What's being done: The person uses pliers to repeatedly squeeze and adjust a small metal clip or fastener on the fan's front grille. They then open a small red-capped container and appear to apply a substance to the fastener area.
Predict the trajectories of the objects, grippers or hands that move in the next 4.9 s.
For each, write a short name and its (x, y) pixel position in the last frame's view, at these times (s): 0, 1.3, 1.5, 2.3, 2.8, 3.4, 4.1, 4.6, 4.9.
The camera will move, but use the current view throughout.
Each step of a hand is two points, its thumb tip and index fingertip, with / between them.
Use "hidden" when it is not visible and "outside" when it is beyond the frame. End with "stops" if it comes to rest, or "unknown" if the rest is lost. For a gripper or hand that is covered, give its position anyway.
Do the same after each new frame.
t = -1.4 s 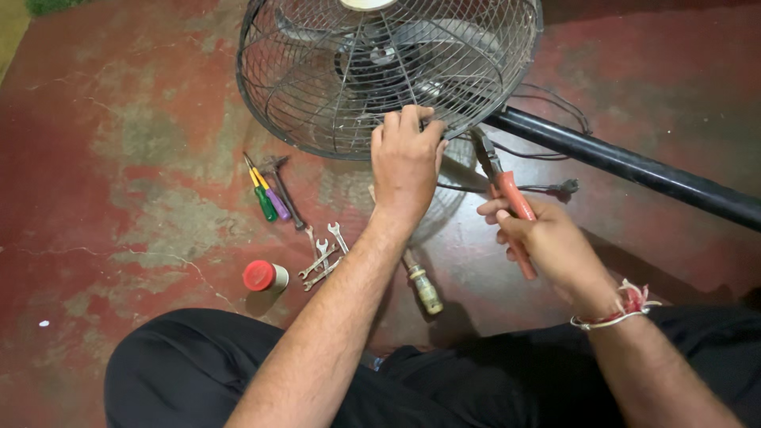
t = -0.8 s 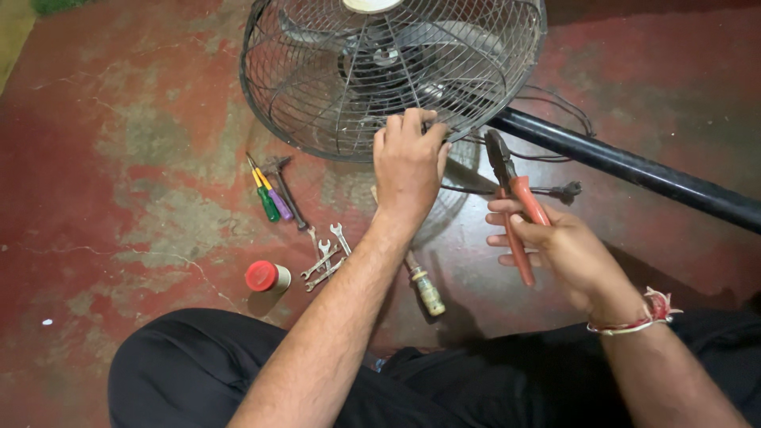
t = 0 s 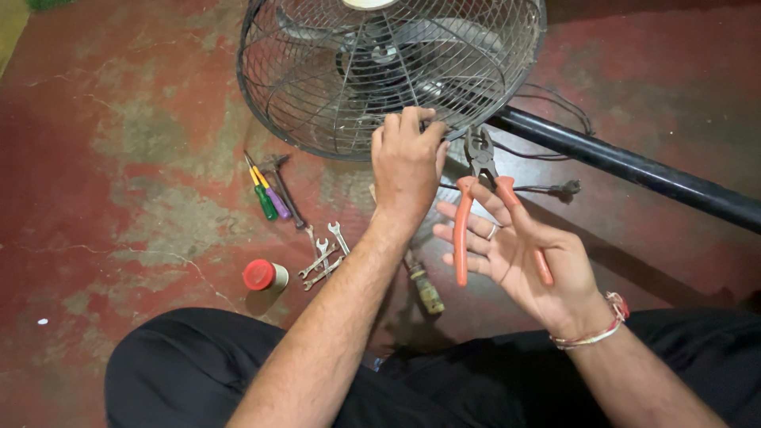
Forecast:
pliers with orange-red handles: (486, 190) (485, 186) (486, 186) (501, 191) (491, 196) (502, 187) (493, 198) (504, 194) (502, 197)
right hand: (517, 202)/(478, 177) (507, 189)/(463, 179) (507, 187)/(466, 184) (499, 233)/(494, 213) (489, 230)/(473, 215) (504, 223)/(506, 188) (500, 224)/(473, 208) (511, 201)/(480, 205) (515, 215)/(480, 210)

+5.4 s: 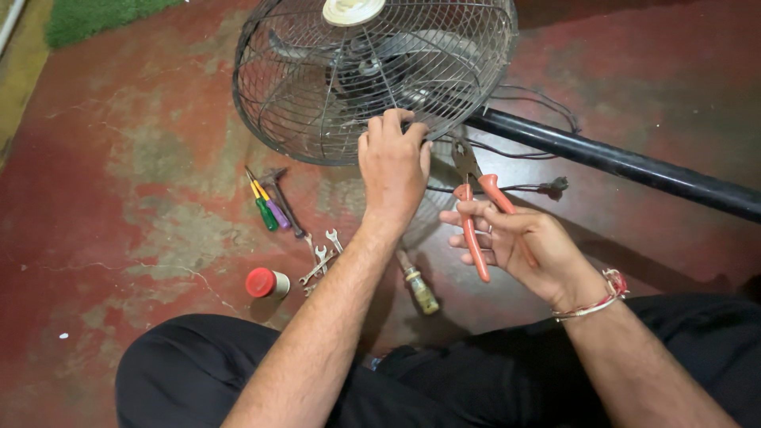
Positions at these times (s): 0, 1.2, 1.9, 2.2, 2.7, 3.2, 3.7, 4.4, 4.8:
left hand: (428, 147)/(423, 131) (450, 139)/(440, 120) (455, 139)/(457, 123) (450, 140)/(455, 128) (441, 156)/(452, 142) (455, 148)/(448, 137) (448, 144)/(444, 136) (444, 148)/(442, 135) (440, 150)/(443, 139)
right hand: (488, 205)/(457, 200) (489, 214)/(470, 216) (483, 213)/(466, 211) (488, 207)/(468, 210) (483, 213)/(469, 215) (483, 221)/(472, 210) (496, 211)/(468, 217) (508, 201)/(482, 215) (515, 191)/(481, 210)

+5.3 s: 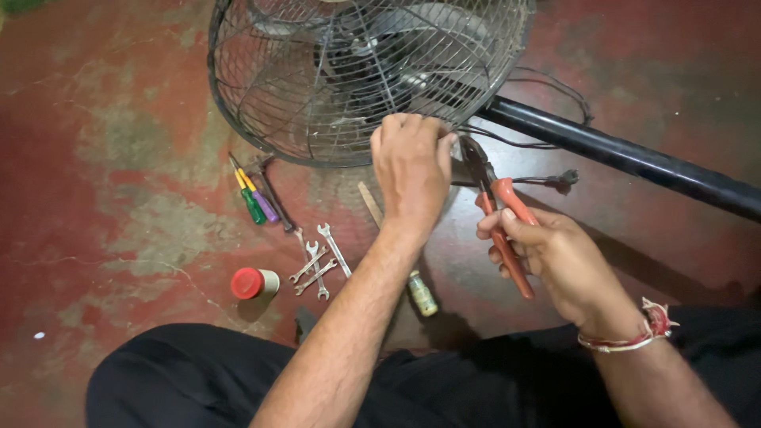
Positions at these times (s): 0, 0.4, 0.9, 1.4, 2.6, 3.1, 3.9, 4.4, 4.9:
pliers with orange-red handles: (495, 197) (489, 199) (493, 196) (492, 197) (482, 185) (496, 179) (470, 201) (467, 193) (478, 184)
left hand: (454, 135)/(446, 130) (448, 139)/(439, 130) (452, 140)/(443, 131) (454, 136)/(442, 135) (433, 138)/(438, 127) (428, 138)/(437, 131) (426, 139)/(429, 134) stops
right hand: (506, 213)/(481, 217) (501, 215)/(474, 216) (521, 202)/(501, 224) (504, 213)/(477, 210) (476, 222)/(480, 187) (508, 215)/(507, 203) (487, 211)/(450, 194) (489, 207)/(447, 190) (479, 224)/(472, 189)

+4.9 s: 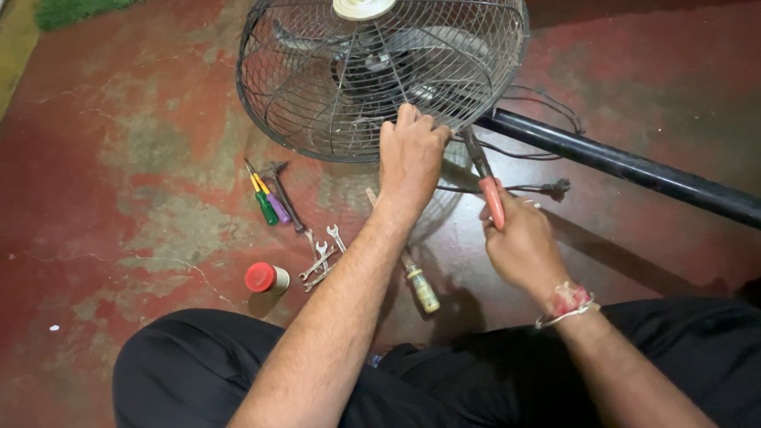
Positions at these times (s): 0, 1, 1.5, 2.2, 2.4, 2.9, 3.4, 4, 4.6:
left hand: (439, 141)/(445, 136) (441, 144)/(448, 136) (438, 142)/(445, 140) (447, 146)/(441, 138) (448, 146)/(442, 136) (444, 149)/(438, 139) (433, 148)/(437, 128) (435, 149)/(428, 106) (434, 150)/(428, 109)
right hand: (487, 220)/(482, 189) (498, 206)/(466, 186) (497, 204)/(466, 189) (493, 222)/(464, 206) (499, 210)/(459, 195) (507, 204)/(481, 177) (502, 233)/(500, 191) (493, 231)/(497, 187) (502, 210)/(467, 176)

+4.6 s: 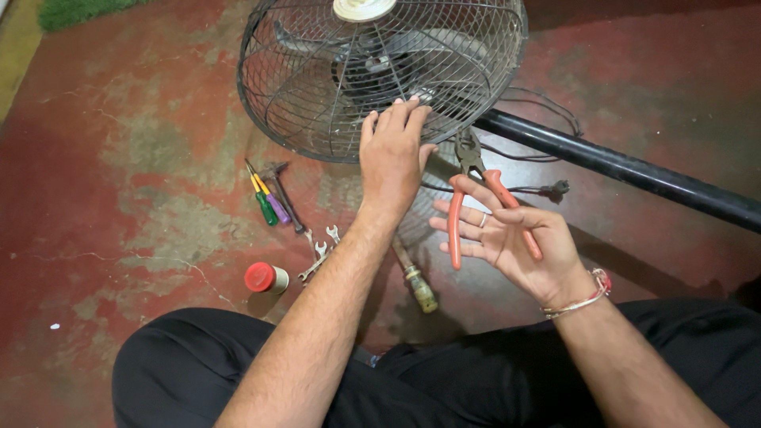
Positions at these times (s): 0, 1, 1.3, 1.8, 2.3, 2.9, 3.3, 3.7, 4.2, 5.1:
pliers with orange-red handles: (476, 187) (472, 191) (470, 192) (480, 184) (480, 182) (500, 183) (497, 189) (492, 191) (498, 185) (498, 187)
right hand: (501, 209)/(466, 175) (478, 237)/(466, 214) (478, 240)/(453, 204) (502, 217)/(469, 177) (490, 221)/(466, 201) (500, 204)/(501, 191) (510, 229)/(500, 177) (495, 240)/(493, 207) (511, 219)/(497, 183) (502, 235)/(489, 226)

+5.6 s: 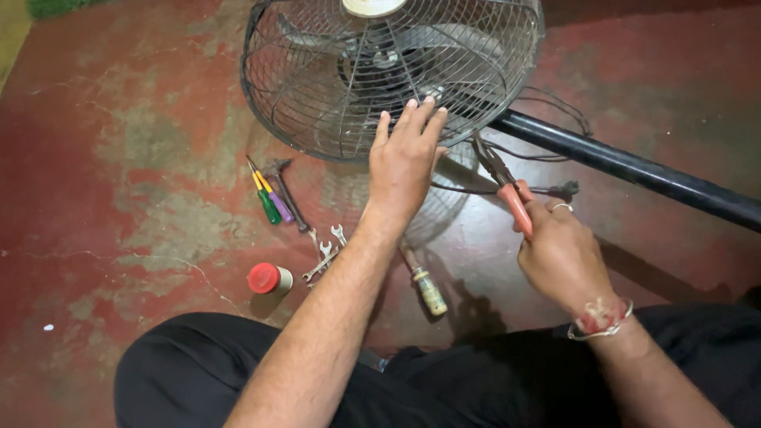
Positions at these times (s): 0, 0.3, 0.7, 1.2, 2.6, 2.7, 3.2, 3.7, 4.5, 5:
pliers with orange-red handles: (510, 190) (513, 195) (509, 189) (512, 193) (518, 197) (518, 196) (516, 195) (530, 190) (523, 191) (519, 199)
left hand: (443, 153)/(441, 111) (442, 153)/(440, 110) (443, 152)/(440, 110) (460, 147)/(455, 118) (471, 145)/(461, 139) (469, 145)/(460, 139) (460, 141)/(460, 141) (469, 145)/(462, 140) stops
right hand: (532, 234)/(522, 206) (510, 234)/(504, 206) (511, 228)/(504, 204) (520, 217)/(497, 213) (520, 235)/(515, 214) (520, 236)/(515, 217) (546, 207)/(504, 197) (528, 224)/(530, 196) (532, 222)/(530, 191) (530, 217)/(507, 222)

